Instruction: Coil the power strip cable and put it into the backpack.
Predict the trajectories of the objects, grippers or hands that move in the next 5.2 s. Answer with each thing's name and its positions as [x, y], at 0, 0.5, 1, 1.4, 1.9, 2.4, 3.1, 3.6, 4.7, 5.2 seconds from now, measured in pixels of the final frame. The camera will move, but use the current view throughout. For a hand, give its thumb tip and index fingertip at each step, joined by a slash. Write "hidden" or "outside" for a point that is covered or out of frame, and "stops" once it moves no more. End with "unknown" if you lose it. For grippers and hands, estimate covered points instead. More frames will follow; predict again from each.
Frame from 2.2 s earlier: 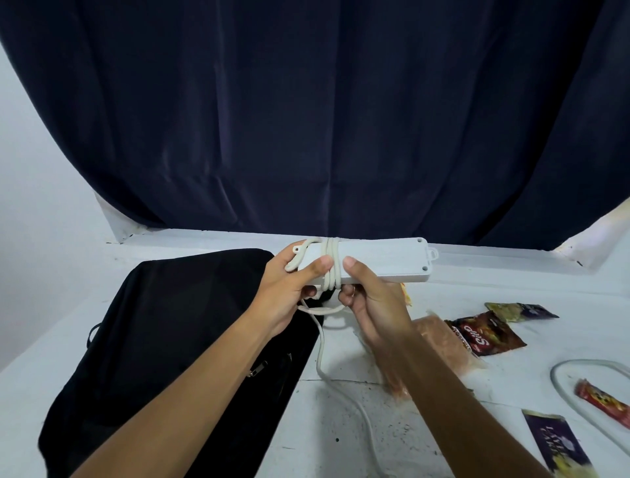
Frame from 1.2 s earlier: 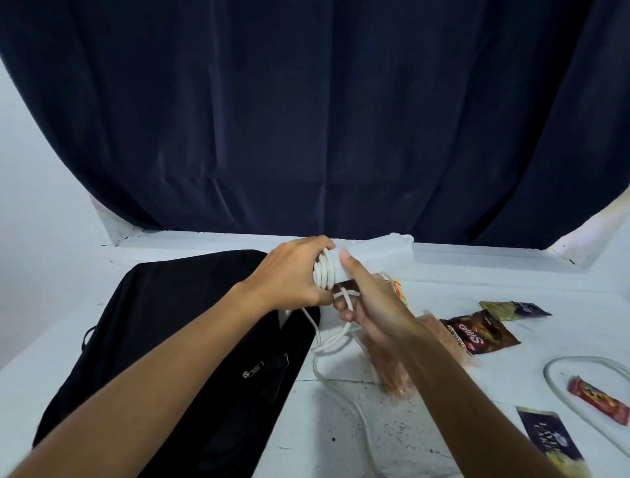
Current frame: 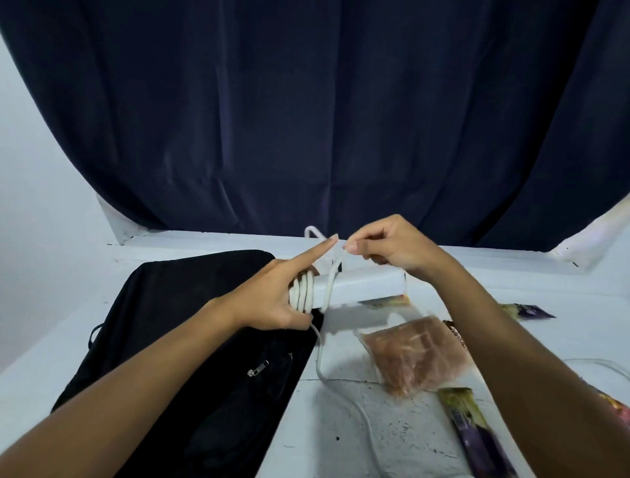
white power strip with cable: [340, 290] [332, 253] [318, 231] [291, 186] [270, 198] [269, 217] [293, 253] [335, 301] [322, 239] [321, 239]
left hand: [309, 316]/[339, 234] [320, 293]/[321, 225] [313, 248]/[302, 244] [279, 202]/[277, 199] [263, 210]/[254, 212] [256, 235]/[259, 234] [290, 279]/[288, 241] [312, 326]/[332, 245] [315, 252]/[312, 236] [320, 263]/[305, 253]
right hand: [348, 247]/[345, 249] [340, 283]/[330, 282] [323, 302]/[306, 285] [345, 279]/[321, 336] [367, 286]/[368, 325] [339, 283]/[360, 321] [288, 287]/[323, 314] [346, 235]/[364, 252] [316, 259]/[342, 296] [320, 260]/[341, 297]

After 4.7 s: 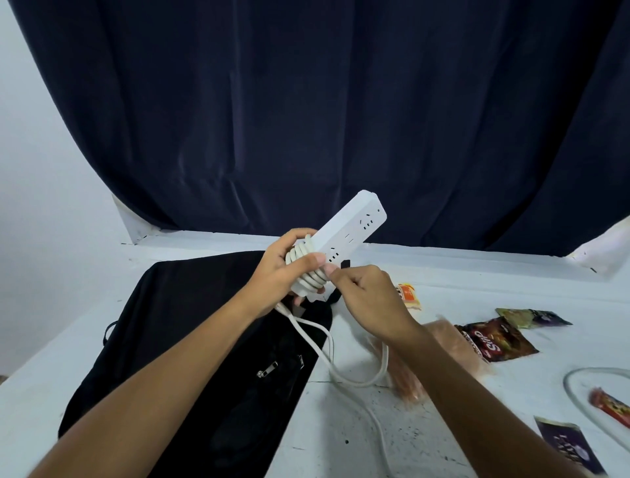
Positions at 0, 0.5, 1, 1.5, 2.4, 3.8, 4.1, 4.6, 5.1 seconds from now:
white power strip with cable: [334, 241] [333, 242] [334, 261] [325, 256] [336, 297] [364, 260] [354, 254] [316, 247] [335, 289]
left hand: [327, 255]/[323, 238] [332, 266]/[316, 255] [344, 280]/[334, 244] [316, 274]/[311, 258] [305, 303]/[317, 290] [351, 289]/[327, 225] [362, 293]/[349, 230] [314, 271]/[302, 236] [316, 316]/[322, 277]
right hand: [327, 262]/[353, 299] [331, 262]/[352, 300] [337, 269]/[346, 305] [336, 296]/[337, 306] [382, 273]/[359, 263] [355, 254]/[337, 256] [336, 255]/[329, 261] [329, 308]/[324, 305] [366, 278]/[356, 277]

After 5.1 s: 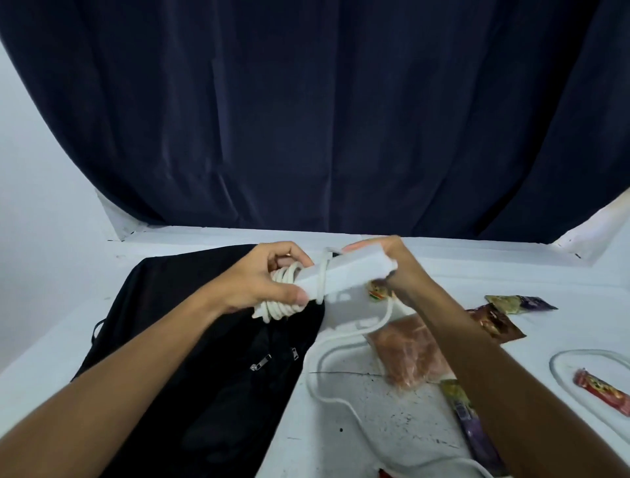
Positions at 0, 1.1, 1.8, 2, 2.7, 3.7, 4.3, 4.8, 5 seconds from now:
white power strip with cable: [326, 280] [317, 263] [272, 249] [296, 304] [307, 260] [289, 291] [327, 292] [312, 283] [309, 285]
left hand: [307, 306]/[313, 268] [317, 297]/[312, 246] [261, 276]/[269, 230] [276, 328]/[301, 279] [310, 301]/[298, 249] [279, 320]/[288, 276] [317, 331]/[322, 266] [321, 310]/[308, 269] [316, 314]/[305, 261]
right hand: [357, 268]/[347, 267] [306, 266]/[314, 301] [324, 288]/[313, 294] [350, 238]/[338, 244] [305, 267]/[310, 299] [325, 306]/[320, 318] [335, 296]/[335, 296] [318, 280]/[316, 306] [314, 286]/[316, 307]

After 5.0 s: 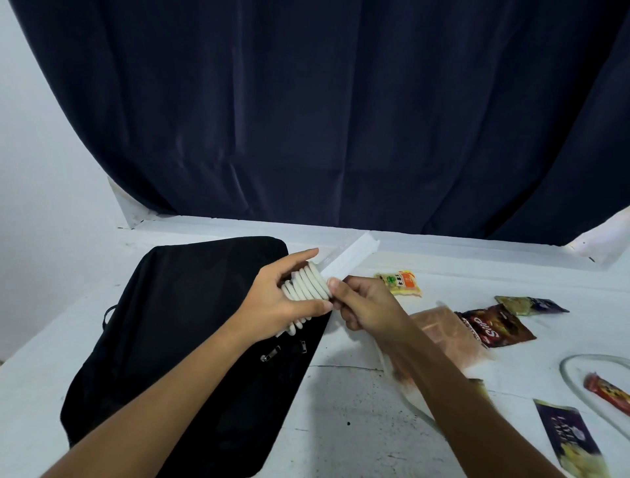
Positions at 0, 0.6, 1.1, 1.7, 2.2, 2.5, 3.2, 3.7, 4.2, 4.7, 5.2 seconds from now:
white power strip with cable: [323, 278] [323, 276] [320, 278] [308, 278] [344, 311] [335, 299] [320, 283] [320, 286] [317, 315] [338, 299] [324, 295]
left hand: [331, 308]/[319, 254] [330, 305]/[325, 259] [325, 311]/[326, 272] [305, 301]/[304, 256] [326, 344]/[347, 280] [333, 336]/[344, 266] [329, 312]/[326, 259] [327, 316]/[323, 275] [301, 339]/[327, 293] [333, 337]/[339, 253] [334, 321]/[334, 282]
right hand: [328, 279]/[330, 301] [328, 276]/[325, 288] [322, 277]/[327, 292] [338, 319]/[340, 325] [360, 272]/[353, 267] [355, 305]/[339, 291] [329, 293]/[321, 286] [317, 282]/[331, 305] [335, 280]/[330, 279] [354, 276]/[347, 274] [334, 282]/[333, 300]

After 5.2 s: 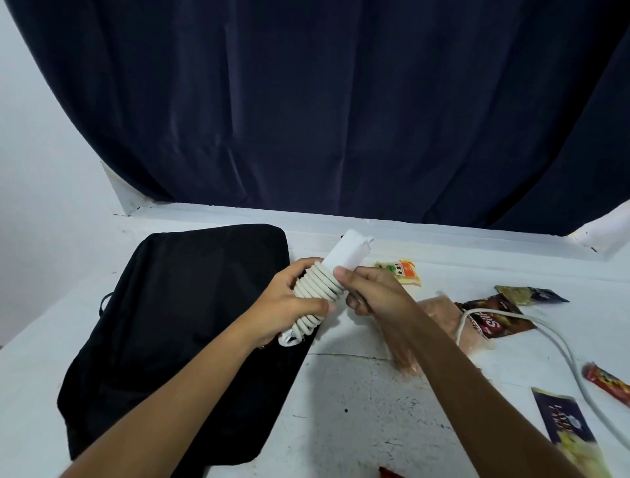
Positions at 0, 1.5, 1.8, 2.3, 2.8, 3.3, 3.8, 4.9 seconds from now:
white power strip with cable: [323, 283] [334, 301] [323, 288] [322, 286] [309, 294] [318, 302] [333, 292] [330, 281]
left hand: [333, 309]/[332, 270] [328, 332]/[341, 258] [327, 307]/[337, 265] [332, 305]/[336, 267] [309, 318]/[313, 263] [317, 332]/[336, 275] [333, 319]/[345, 266] [339, 282]/[343, 241]
right hand: [332, 270]/[331, 288] [357, 284]/[357, 278] [349, 286]/[343, 286] [336, 267]/[343, 290] [362, 281]/[346, 280] [346, 267]/[341, 266] [354, 253]/[347, 254] [344, 241]/[366, 277]

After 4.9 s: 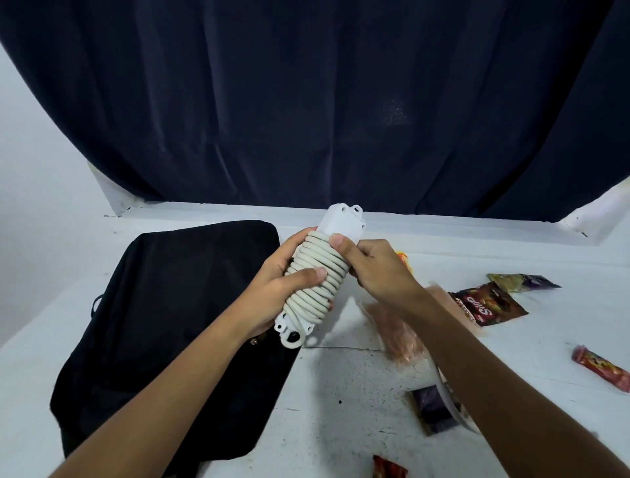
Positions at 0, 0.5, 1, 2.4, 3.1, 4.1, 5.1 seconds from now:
white power strip with cable: [318, 274] [318, 266] [326, 246] [320, 265] [312, 266] [329, 289] [324, 270]
left hand: [327, 275]/[330, 234] [284, 257]/[304, 246] [313, 256]/[293, 231] [330, 294]/[326, 234] [338, 289]/[320, 237] [341, 302]/[348, 227] [341, 278]/[336, 232]
right hand: [331, 234]/[354, 269] [342, 231]/[361, 270] [349, 230]/[340, 251] [332, 248]/[338, 277] [326, 258]/[335, 291] [352, 247]/[352, 243] [350, 231]/[351, 263]

